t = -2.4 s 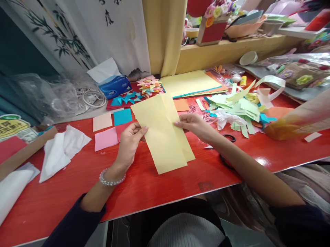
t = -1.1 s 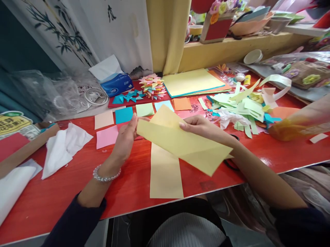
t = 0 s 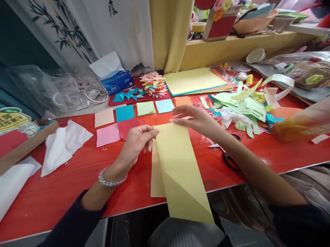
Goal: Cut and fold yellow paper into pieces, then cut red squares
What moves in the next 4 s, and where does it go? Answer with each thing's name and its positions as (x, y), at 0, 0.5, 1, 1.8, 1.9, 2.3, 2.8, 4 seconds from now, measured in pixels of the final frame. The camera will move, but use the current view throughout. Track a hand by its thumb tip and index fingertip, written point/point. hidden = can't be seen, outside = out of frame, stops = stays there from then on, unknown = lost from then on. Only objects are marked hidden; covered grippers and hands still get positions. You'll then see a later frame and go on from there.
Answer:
large creased yellow paper sheet: (180, 172) (182, 177) (171, 166) (179, 148) (178, 148) (177, 148) (192, 129) (184, 146)
left hand: (161, 129)/(158, 136) (166, 135)/(164, 139) (167, 135)/(165, 142) (171, 142)/(168, 149) (170, 142)/(167, 148) (170, 142)/(166, 149) (176, 167)/(171, 171) (175, 147)/(169, 152)
right hand: (173, 123)/(171, 118) (163, 128)/(164, 132) (168, 120)/(169, 125) (179, 108)/(185, 112) (179, 108)/(184, 113) (180, 109)/(184, 113) (195, 99)/(197, 104) (180, 108)/(185, 112)

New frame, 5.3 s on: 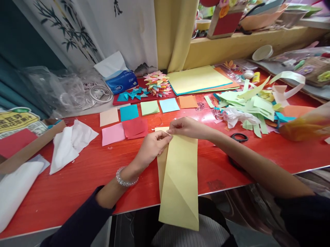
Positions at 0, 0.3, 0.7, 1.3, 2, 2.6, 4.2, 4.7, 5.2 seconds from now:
large creased yellow paper sheet: (180, 177) (185, 158) (194, 145) (193, 146) (188, 151) (196, 175) (200, 157) (183, 127) (188, 124)
narrow yellow paper strip: (162, 163) (162, 163) (162, 163) (171, 158) (168, 142) (178, 150) stops
black-handled scissors: (234, 143) (234, 143) (234, 143) (234, 143) (234, 143) (234, 143) hidden (238, 152) (252, 147)
left hand: (174, 137)/(170, 142) (178, 143)/(174, 148) (185, 158)/(178, 163) (174, 156)/(175, 141) (174, 138)/(172, 129) (166, 126)/(174, 125) (165, 141)/(170, 123) (159, 125)/(155, 105) (160, 129)/(161, 115)
right hand: (168, 130)/(177, 134) (176, 116)/(186, 120) (184, 109)/(191, 113) (190, 107)/(188, 112) (193, 120)/(182, 112) (171, 115)/(164, 126) (221, 122)/(217, 120) (243, 159)/(236, 148) (252, 157)/(242, 146)

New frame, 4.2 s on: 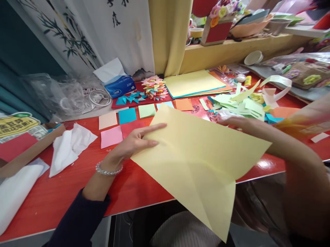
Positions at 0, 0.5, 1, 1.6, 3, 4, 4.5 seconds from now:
large creased yellow paper sheet: (193, 156) (178, 129) (181, 126) (208, 142) (134, 92) (133, 84) (136, 84)
black-handled scissors: hidden (233, 153) (245, 147) (234, 150) (201, 100) (174, 136) (173, 136)
left hand: (161, 142)/(165, 125) (155, 127)/(151, 108) (155, 131)/(156, 118) (181, 169)/(193, 153) (140, 116)/(138, 111) (140, 116)/(139, 108) (142, 118)/(140, 110)
right hand: (213, 124)/(209, 121) (236, 159)/(229, 148) (241, 156)/(233, 146) (211, 139)/(209, 127) (198, 103)/(186, 95) (174, 147)/(160, 134) (173, 146)/(160, 136)

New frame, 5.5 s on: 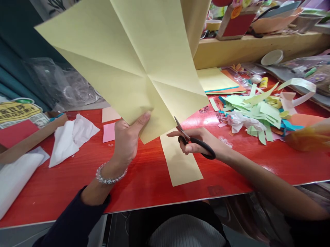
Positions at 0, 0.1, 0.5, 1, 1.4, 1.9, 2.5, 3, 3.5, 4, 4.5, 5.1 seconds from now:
large creased yellow paper sheet: (147, 75) (148, 75) (147, 75) (147, 74) (147, 74) (148, 75) (148, 75) (148, 76) (146, 75) (147, 76) (150, 79) (155, 84)
left hand: (151, 113)/(150, 104) (151, 113)/(150, 105) (151, 113)/(150, 104) (150, 112)/(149, 105) (151, 113)/(149, 104) (151, 112)/(150, 105) (151, 113)/(150, 108) (151, 113)/(150, 108) (151, 114)/(149, 105) (150, 114)/(150, 109) (153, 114)/(151, 107) (157, 116)/(157, 112)
right hand: (181, 149)/(168, 137) (181, 149)/(168, 136) (180, 149)/(168, 137) (180, 149)/(168, 137) (180, 149)/(168, 137) (180, 149)/(168, 137) (179, 149)/(168, 138) (179, 148)/(171, 141) (177, 149)/(180, 147) (177, 148)/(187, 149) (177, 145)/(179, 146) (176, 143)/(180, 147)

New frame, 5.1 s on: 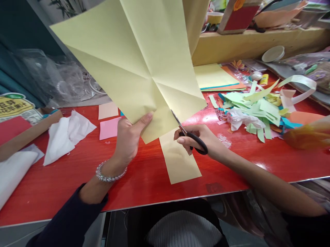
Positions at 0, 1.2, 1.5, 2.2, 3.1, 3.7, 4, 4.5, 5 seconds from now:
large creased yellow paper sheet: (152, 78) (159, 83) (160, 84) (160, 84) (168, 86) (171, 98) (165, 90) hidden hidden
black-handled scissors: (185, 132) (185, 131) (185, 131) (185, 131) (185, 130) (186, 130) (190, 125) (187, 138) (188, 135)
left hand: (154, 112)/(155, 108) (159, 117)/(158, 110) (159, 117)/(159, 110) (158, 117)/(160, 109) (163, 120)/(162, 110) (165, 124)/(165, 113) (160, 134)/(164, 126) unknown
right hand: (174, 140)/(178, 144) (173, 139)/(187, 147) (173, 138)/(188, 148) (172, 139)/(190, 149) (175, 137)/(189, 147) (176, 136)/(185, 140) (178, 131)/(190, 138) (178, 151)/(182, 143) (182, 139)/(192, 151)

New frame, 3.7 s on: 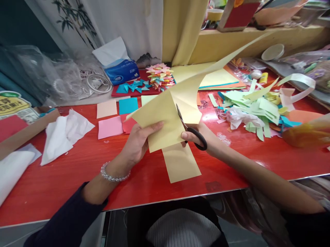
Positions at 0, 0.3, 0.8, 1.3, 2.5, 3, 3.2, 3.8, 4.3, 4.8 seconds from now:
large creased yellow paper sheet: (170, 96) (165, 88) hidden hidden (144, 127) (145, 126) (140, 114) (157, 102) (176, 96) (184, 86)
black-handled scissors: (187, 128) (190, 124) (187, 137) (188, 134) (185, 147) (189, 134) (190, 130) (210, 132) stops
left hand: (164, 123)/(165, 112) (159, 133)/(164, 125) unknown
right hand: (176, 135)/(184, 138) (178, 129)/(190, 136) (178, 150)/(182, 142) (182, 137)/(192, 150) (185, 161)/(187, 158) unknown

